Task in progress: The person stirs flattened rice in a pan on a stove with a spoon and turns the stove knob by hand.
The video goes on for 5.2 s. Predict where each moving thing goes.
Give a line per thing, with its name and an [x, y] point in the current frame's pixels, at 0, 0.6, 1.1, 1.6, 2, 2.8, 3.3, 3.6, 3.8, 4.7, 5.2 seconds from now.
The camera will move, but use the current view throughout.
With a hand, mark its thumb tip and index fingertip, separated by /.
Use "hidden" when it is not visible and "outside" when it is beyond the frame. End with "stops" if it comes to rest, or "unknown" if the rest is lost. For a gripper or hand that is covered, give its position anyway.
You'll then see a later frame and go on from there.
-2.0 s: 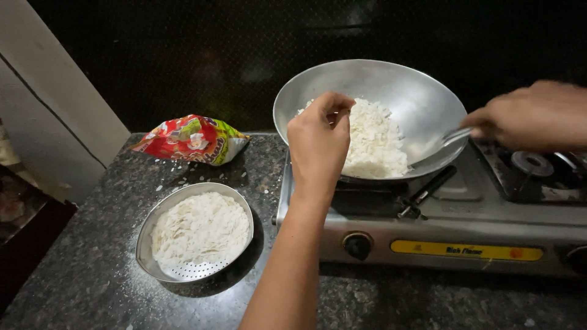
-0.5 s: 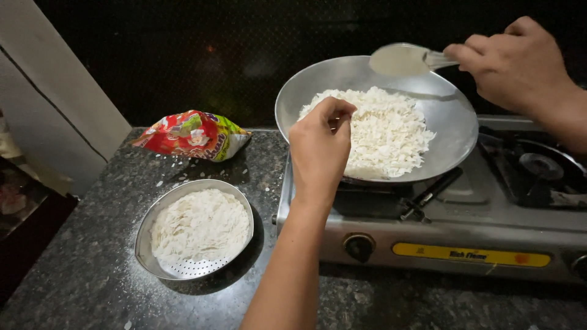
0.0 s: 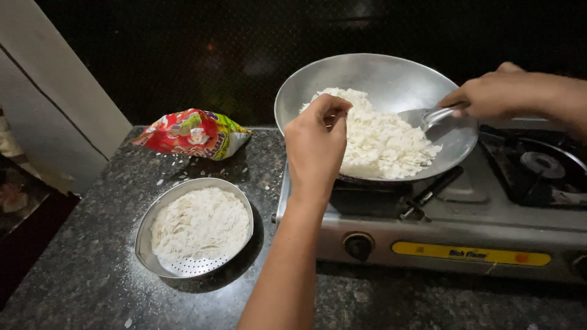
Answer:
metal serving spoon: [427, 117] [389, 117] [400, 115] [404, 105] [431, 101] [450, 105] [404, 124] [453, 100] [427, 119] [435, 117] [409, 128]
left hand: [340, 114]/[344, 103] [339, 114]/[342, 103] [339, 110]/[342, 102] [342, 109]/[347, 101] [344, 109]/[347, 100] [348, 112]/[351, 103] stops
right hand: [461, 116]/[451, 105] [415, 111]/[418, 124] [435, 105]/[437, 117] [442, 93]/[445, 85] [470, 89]/[474, 75] [488, 94]/[491, 93] [446, 117]/[444, 112] [488, 101]/[487, 96] [461, 118]/[463, 113] [478, 112]/[479, 109] [461, 115]/[459, 111]

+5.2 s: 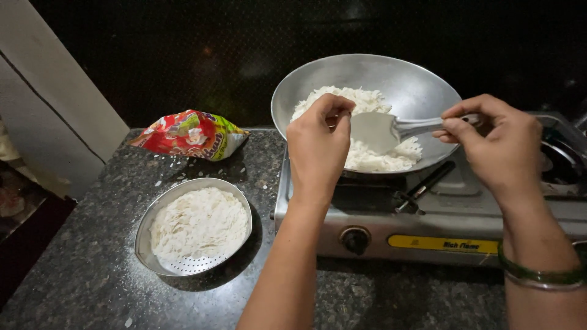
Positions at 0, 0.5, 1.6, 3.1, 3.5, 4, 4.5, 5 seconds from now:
metal serving spoon: [400, 127] [442, 99] [417, 87] [376, 115] [412, 128] [427, 95] [409, 126] [437, 89]
right hand: [449, 114]/[448, 111] [483, 94]/[482, 92] [446, 88]/[455, 65] [399, 112]/[391, 104] [473, 112]/[468, 111] [471, 92]/[471, 87] [461, 107]/[458, 104] [480, 84]/[479, 79]

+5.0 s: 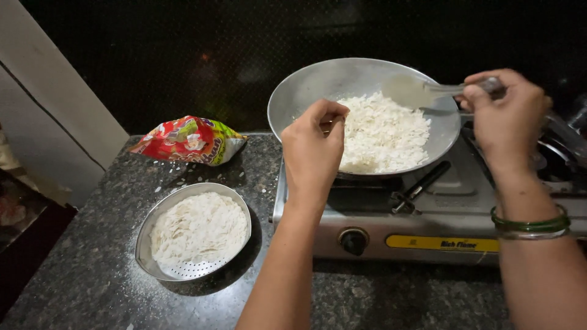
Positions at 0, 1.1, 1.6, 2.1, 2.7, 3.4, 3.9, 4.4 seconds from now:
metal serving spoon: [431, 91] [433, 94] [424, 111] [396, 121] [420, 141] [402, 99] [444, 90] [377, 141]
right hand: [473, 85]/[471, 80] [476, 85]/[475, 80] [468, 95]/[469, 92] [424, 125]/[410, 109] [438, 142]/[443, 129] [419, 97]/[425, 111] [482, 85]/[468, 73] [395, 138]/[395, 140]

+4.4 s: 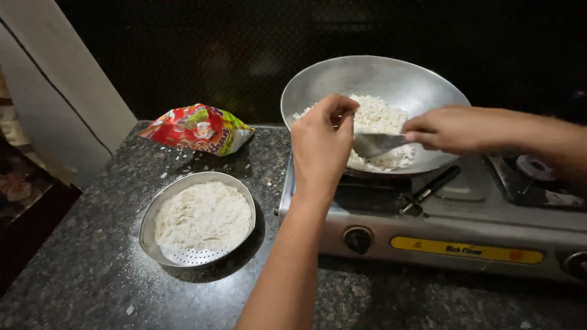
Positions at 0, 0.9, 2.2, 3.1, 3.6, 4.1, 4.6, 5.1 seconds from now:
metal serving spoon: [389, 142] [422, 76] [419, 92] [421, 100] [414, 111] [443, 100] [418, 111] [441, 104]
left hand: [349, 114]/[353, 103] [352, 112]/[357, 104] [346, 114]/[347, 104] [357, 115]/[358, 107] [358, 116]/[359, 107] [360, 118]/[361, 109] stops
right hand: [408, 140]/[408, 143] [464, 83]/[457, 70] [442, 100]/[445, 111] [462, 95]/[463, 83] [460, 104]/[465, 97] [484, 98]/[489, 91] [461, 105]/[464, 99] [480, 101]/[483, 96]

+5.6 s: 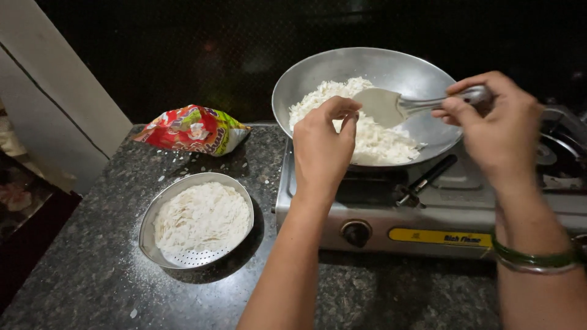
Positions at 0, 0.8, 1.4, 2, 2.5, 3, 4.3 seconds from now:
metal serving spoon: [406, 105] [421, 107] [421, 109] [383, 83] [396, 107] [374, 82] [419, 84]
right hand: [449, 96]/[451, 91] [453, 101]/[456, 94] [458, 102]/[465, 93] [408, 82]/[404, 74] [449, 101]/[439, 94] [400, 82]/[393, 74] [466, 79]/[465, 76]

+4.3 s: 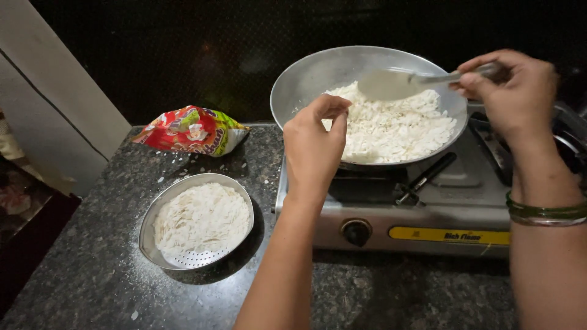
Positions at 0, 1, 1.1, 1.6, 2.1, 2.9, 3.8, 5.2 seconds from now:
metal serving spoon: [418, 82] [413, 108] [423, 93] [410, 101] [424, 102] [401, 114] [391, 137] [395, 77]
right hand: [466, 77]/[464, 74] [458, 97]/[459, 92] [469, 88]/[467, 85] [459, 93]/[459, 87] [463, 92]/[465, 88] [428, 121]/[416, 106] [421, 132]/[422, 129] [435, 90]/[417, 74]

